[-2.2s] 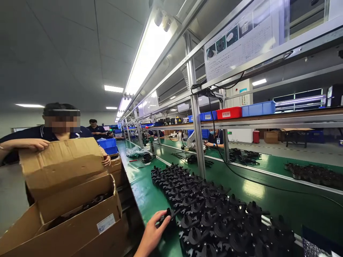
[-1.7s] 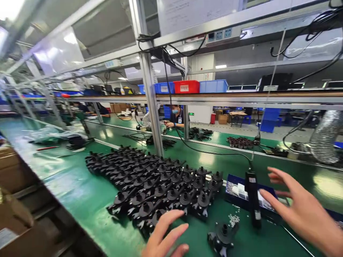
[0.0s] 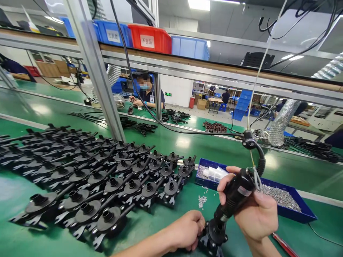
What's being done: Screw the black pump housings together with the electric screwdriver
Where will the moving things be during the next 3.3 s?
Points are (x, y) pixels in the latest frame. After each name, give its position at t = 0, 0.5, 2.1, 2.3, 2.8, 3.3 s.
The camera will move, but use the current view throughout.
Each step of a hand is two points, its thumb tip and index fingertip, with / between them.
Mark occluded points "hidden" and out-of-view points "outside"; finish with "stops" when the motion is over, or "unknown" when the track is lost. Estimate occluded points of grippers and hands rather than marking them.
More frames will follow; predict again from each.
black electric screwdriver: (234, 196) (234, 198) (234, 200) (236, 192) (241, 196) (234, 188)
black pump housing: (213, 236) (218, 238) (223, 240) (223, 229) stops
left hand: (205, 231)/(202, 230) (216, 238)/(203, 227) (217, 226)/(211, 219) (211, 204)/(210, 203) unknown
right hand: (257, 190)/(232, 172) (224, 192)/(226, 178) (221, 181)/(224, 177) (220, 179)/(225, 174) (225, 186)/(235, 176) (221, 178)/(228, 175)

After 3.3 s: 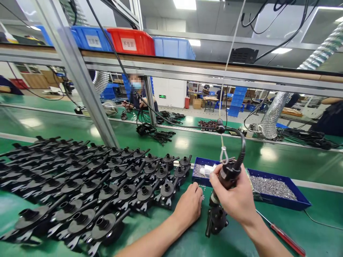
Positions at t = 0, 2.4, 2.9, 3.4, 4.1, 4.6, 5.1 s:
black electric screwdriver: (225, 183) (229, 186) (228, 189) (222, 188) (225, 186) (223, 185) (222, 184)
left hand: (199, 197)/(203, 197) (219, 224)/(209, 217) unknown
right hand: (212, 174)/(219, 171) (215, 175)/(225, 166) (214, 185)/(219, 176) (224, 188)/(211, 171) (215, 177)/(216, 174) (213, 178)/(213, 169) (208, 176)/(213, 169)

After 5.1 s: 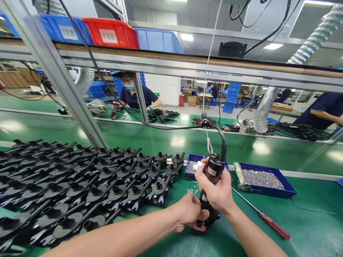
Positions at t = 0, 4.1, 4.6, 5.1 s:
black electric screwdriver: (210, 178) (229, 193) (229, 200) (228, 198)
right hand: (197, 171)/(202, 164) (218, 212)/(216, 196) (222, 239)/(222, 218) (217, 229)/(221, 211)

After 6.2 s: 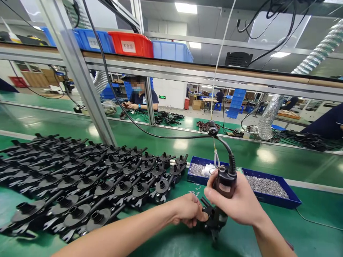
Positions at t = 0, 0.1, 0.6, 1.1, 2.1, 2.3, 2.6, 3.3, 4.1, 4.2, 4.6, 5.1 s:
black electric screwdriver: (223, 193) (230, 185) (222, 183) (217, 184) (214, 186) (217, 187) (218, 186) (233, 179) (230, 180) (231, 181) (231, 187) (228, 189)
black pump housing: (213, 219) (213, 221) (214, 222) (214, 222) (204, 214) (205, 215) (205, 214) (207, 212) stops
left hand: (212, 222)/(198, 214) (213, 222)/(201, 212) (212, 223)/(202, 209) (214, 226)/(209, 206) (218, 224)/(218, 195) (217, 225)/(218, 194) (217, 225)/(217, 192) (212, 220)/(207, 190) stops
right hand: (207, 190)/(211, 192) (211, 178)/(216, 180) (210, 170)/(215, 170) (204, 175)/(207, 172) (199, 178)/(201, 181) (201, 178)/(202, 181) (201, 179)/(203, 182) (224, 166)/(229, 165) (216, 172)/(219, 177) (219, 173)/(222, 176) (217, 188)/(219, 187) (213, 186)/(217, 188)

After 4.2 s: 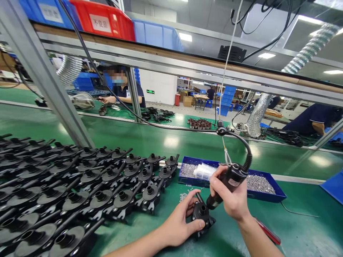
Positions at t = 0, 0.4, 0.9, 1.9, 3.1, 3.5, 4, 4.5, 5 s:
black electric screwdriver: (227, 185) (227, 192) (224, 194) (216, 188) (212, 189) (248, 184) (237, 183) (220, 182) (217, 182)
black pump housing: (200, 216) (201, 212) (199, 213) (199, 221) (201, 231) (201, 234) (197, 230) (190, 225) (196, 227)
left hand: (205, 225)/(200, 192) (205, 222)/(201, 190) (205, 222)/(200, 191) (216, 246)/(208, 202) (217, 250)/(204, 208) (207, 248)/(195, 198) (205, 239)/(191, 204) (187, 232)/(192, 207) (202, 227)/(192, 204)
right hand: (214, 177)/(216, 180) (212, 196)/(214, 193) (208, 192)/(211, 193) (202, 184)/(207, 185) (201, 178)/(206, 182) (233, 170)/(240, 171) (221, 171)/(226, 173) (204, 174)/(210, 175) (202, 175)/(208, 178)

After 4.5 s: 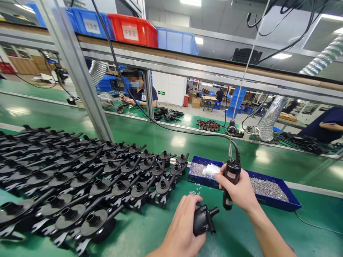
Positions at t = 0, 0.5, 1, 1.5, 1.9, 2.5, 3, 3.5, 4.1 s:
black electric screwdriver: (231, 183) (228, 183) (241, 184) (251, 194) (250, 195) (250, 193) (235, 195) (235, 195) (228, 195)
black pump housing: (203, 220) (210, 221) (223, 234) (248, 233) (248, 233) (248, 233) hidden hidden hidden
black pump housing: (162, 188) (162, 188) (162, 188) (159, 192) (196, 228) (209, 227) (209, 227) (209, 227) (207, 230)
left hand: (196, 229)/(202, 205) (212, 226)/(201, 202) outside/(217, 222) (165, 187)/(173, 186) (194, 228)/(196, 225) (195, 202)/(197, 206) (194, 208)/(197, 210) (193, 206)/(196, 210) (200, 218)/(199, 221)
right hand: (215, 174)/(221, 175) (213, 174)/(218, 178) (223, 174)/(228, 178) (231, 182)/(236, 183) (228, 185)/(233, 187) (232, 180)/(238, 180) (219, 183)/(223, 186) (218, 183)/(223, 185) (213, 184)/(214, 189)

